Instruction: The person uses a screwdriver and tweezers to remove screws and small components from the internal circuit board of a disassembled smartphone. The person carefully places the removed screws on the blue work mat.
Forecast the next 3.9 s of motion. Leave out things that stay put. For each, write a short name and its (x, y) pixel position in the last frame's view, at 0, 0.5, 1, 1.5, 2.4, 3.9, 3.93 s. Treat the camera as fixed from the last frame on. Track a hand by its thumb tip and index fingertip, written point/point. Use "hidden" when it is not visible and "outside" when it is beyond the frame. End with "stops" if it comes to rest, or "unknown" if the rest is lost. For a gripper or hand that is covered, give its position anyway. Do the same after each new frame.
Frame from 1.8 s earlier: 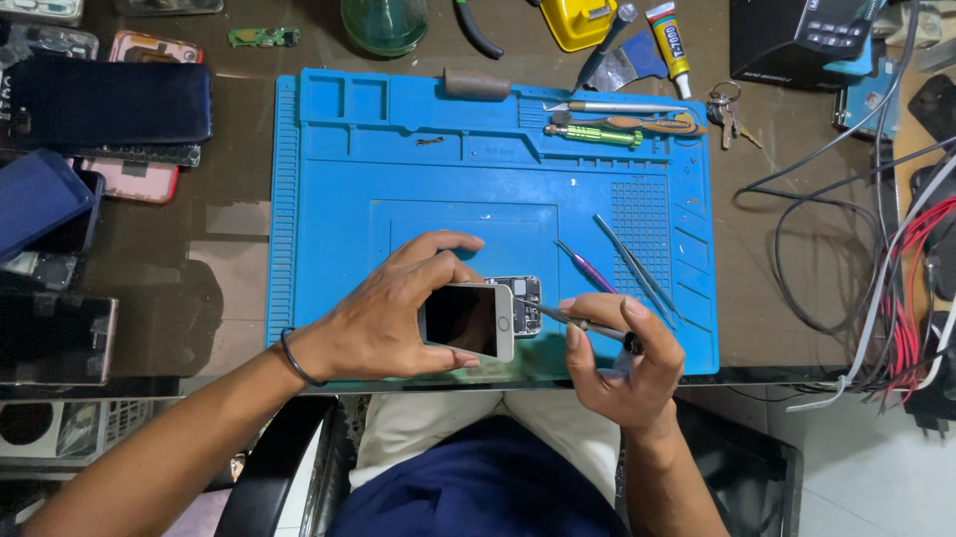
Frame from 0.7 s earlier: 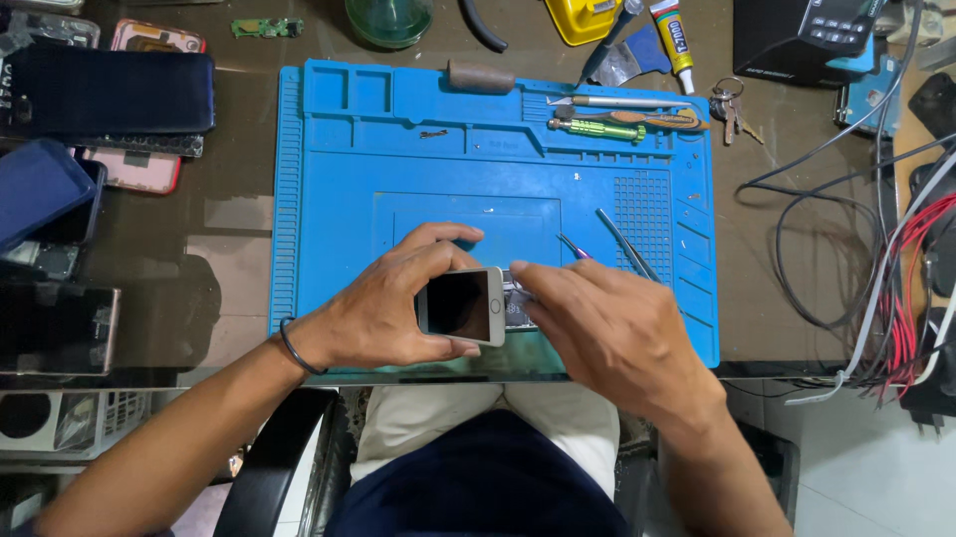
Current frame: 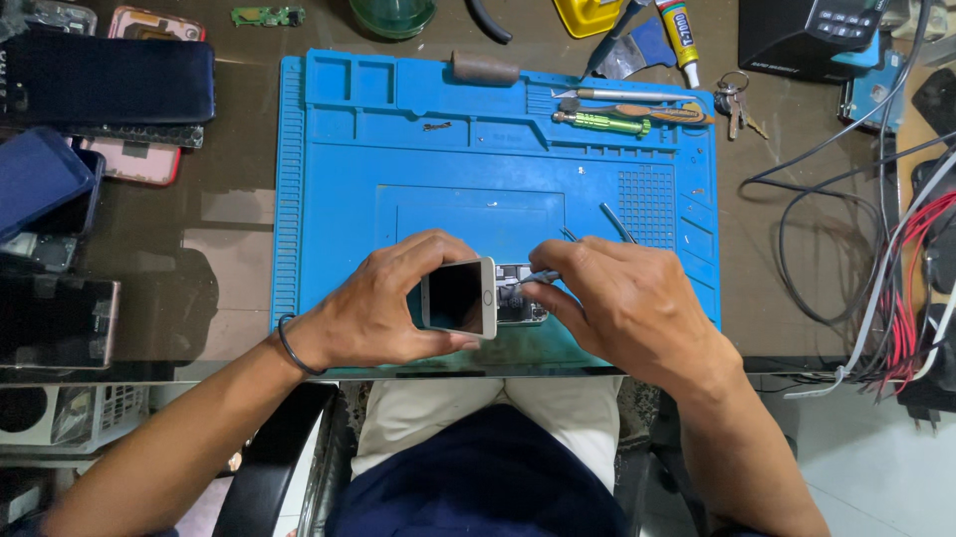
silver precision screwdriver: (541, 277) (540, 279) (613, 292) (627, 299) (575, 295) (593, 294) (594, 296)
right hand: (529, 289)/(542, 263) (534, 289)/(527, 242) (582, 297)/(645, 243) (595, 293)/(625, 246) (538, 299)/(550, 289) (569, 292)/(567, 282) (567, 294)/(573, 280)

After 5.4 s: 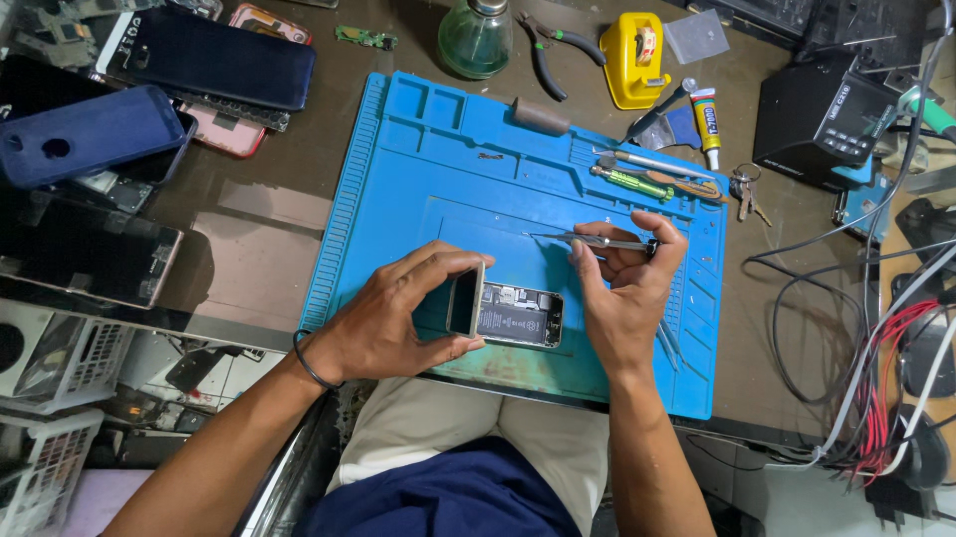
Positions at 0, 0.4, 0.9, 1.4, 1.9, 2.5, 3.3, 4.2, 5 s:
silver precision screwdriver: (600, 242) (595, 266) (571, 311) (559, 307) (558, 309) stops
left hand: (475, 339)/(490, 258) (473, 336)/(487, 267) (495, 340)/(504, 277) (444, 313)/(446, 272) (461, 313)/(457, 293) (464, 310)/(455, 295) (463, 312)/(455, 296) (461, 313)/(457, 295) (475, 385)/(483, 243)
right hand: (580, 247)/(638, 217) (574, 273)/(645, 234) (563, 324)/(641, 276) (548, 318)/(628, 276) (547, 320)/(626, 280) stops

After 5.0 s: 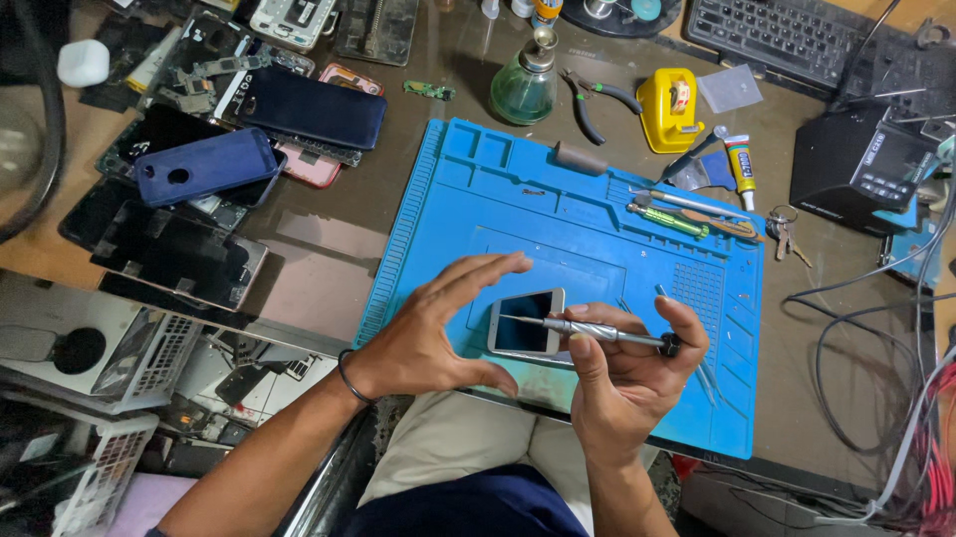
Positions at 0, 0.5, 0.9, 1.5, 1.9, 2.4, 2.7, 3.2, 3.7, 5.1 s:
silver precision screwdriver: (595, 331) (693, 335) (661, 341) (623, 333) (616, 331) (577, 317) (585, 311) (578, 309) (569, 307) (586, 303)
left hand: (517, 393)/(529, 263) (523, 353)/(539, 287) (515, 346)/(534, 281) (520, 346)/(536, 281) (521, 345)/(536, 279) (521, 348)/(535, 279) (528, 349)/(535, 278) stops
right hand: (584, 340)/(661, 305) (686, 335)/(774, 318) (641, 340)/(737, 323) (602, 339)/(683, 316) (597, 338)/(669, 314) (586, 331)/(583, 306) (569, 321)/(611, 316) (564, 322)/(595, 308) (563, 311)/(590, 304) (563, 313)/(580, 284)

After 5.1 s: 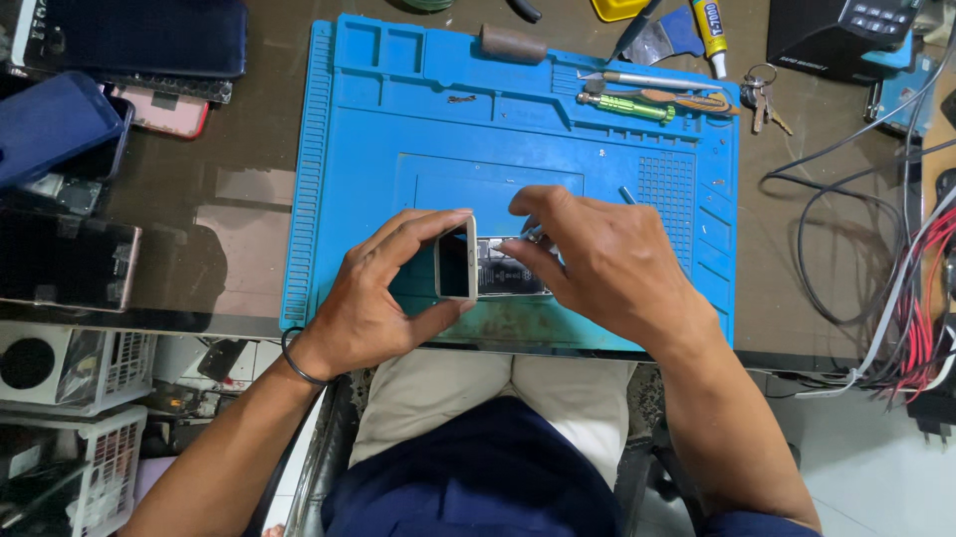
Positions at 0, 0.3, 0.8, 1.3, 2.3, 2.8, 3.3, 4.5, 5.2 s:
opened white smartphone: (484, 264) (484, 263) (485, 266) (491, 266) (504, 260) stops
silver precision screwdriver: (533, 231) (542, 229) (556, 229) (654, 215) (711, 198) (672, 187) (636, 204) hidden hidden
right hand: (509, 248)/(523, 210) (515, 247)/(526, 202) (532, 250)/(537, 191) (622, 222)/(673, 180) (703, 206)/(701, 182) (678, 205)/(668, 166) (658, 218)/(633, 159) (757, 248)/(734, 200) (763, 241)/(736, 200)

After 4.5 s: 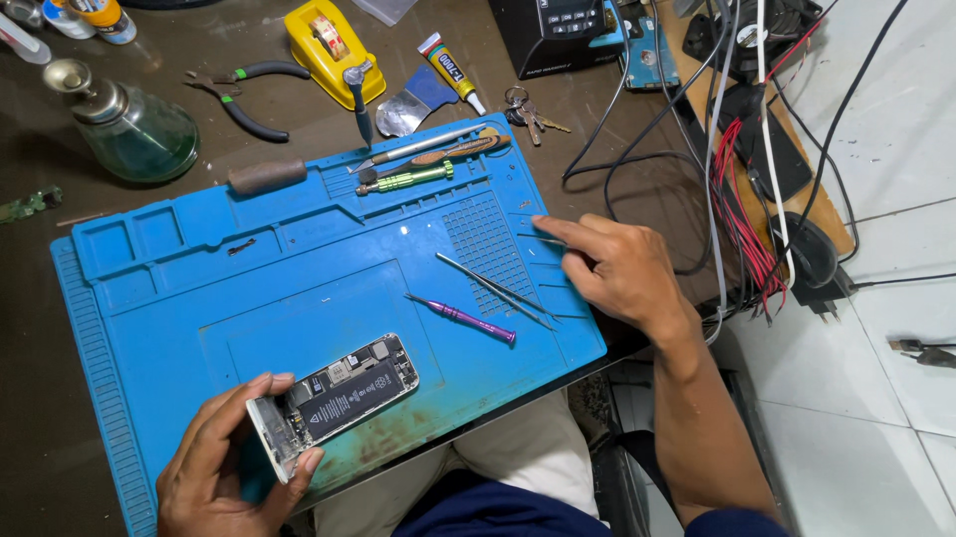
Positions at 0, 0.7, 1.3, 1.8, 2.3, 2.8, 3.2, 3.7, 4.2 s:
silver precision screwdriver: hidden hidden (578, 226) (609, 228) (617, 223) (599, 227) (593, 231) stops
right hand: (578, 250)/(538, 218) (580, 243)/(541, 217) (580, 241)/(567, 208) (588, 270)/(598, 197) (614, 238)/(623, 219) (612, 224)/(644, 224) (605, 229)/(633, 225) stops

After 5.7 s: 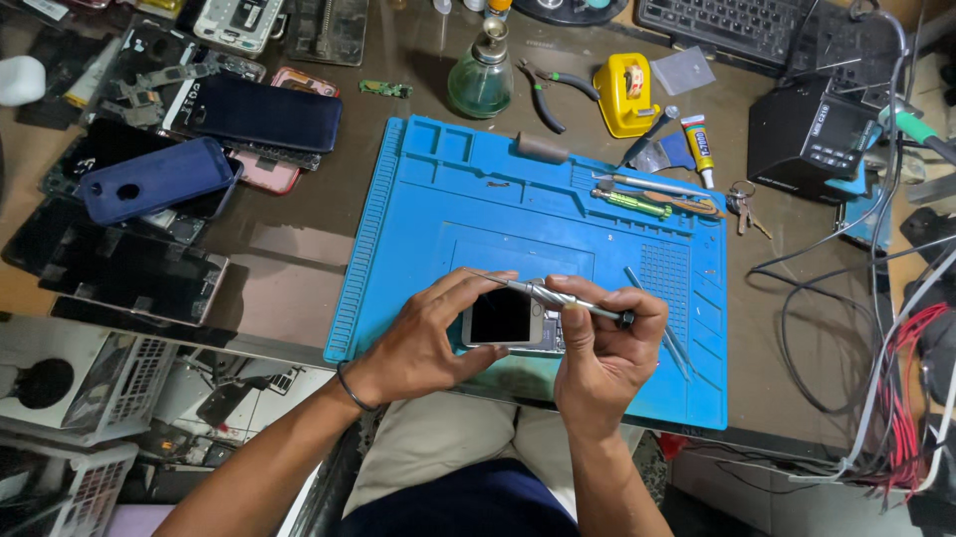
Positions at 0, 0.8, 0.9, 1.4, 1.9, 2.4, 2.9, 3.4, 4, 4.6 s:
silver precision screwdriver: (557, 298) (543, 305) (543, 304) (544, 306) (544, 307) (544, 307) (544, 306) (544, 307) (544, 307) (595, 317)
left hand: (506, 348)/(514, 280) (453, 287)/(453, 273) (454, 287)/(450, 275) (455, 292)/(449, 278) (456, 293)/(447, 279) (458, 292)/(450, 278) (457, 294)/(452, 276) (458, 293)/(450, 278) (464, 309)/(444, 253) (498, 353)/(502, 277)
right hand: (579, 308)/(612, 309) (562, 318)/(596, 313) (560, 320)/(597, 312) (561, 320)/(596, 312) (562, 321)/(596, 312) (561, 320)/(596, 313) (563, 320)/(597, 313) (563, 321)/(597, 315) (564, 321)/(597, 315) (622, 330)/(665, 325)

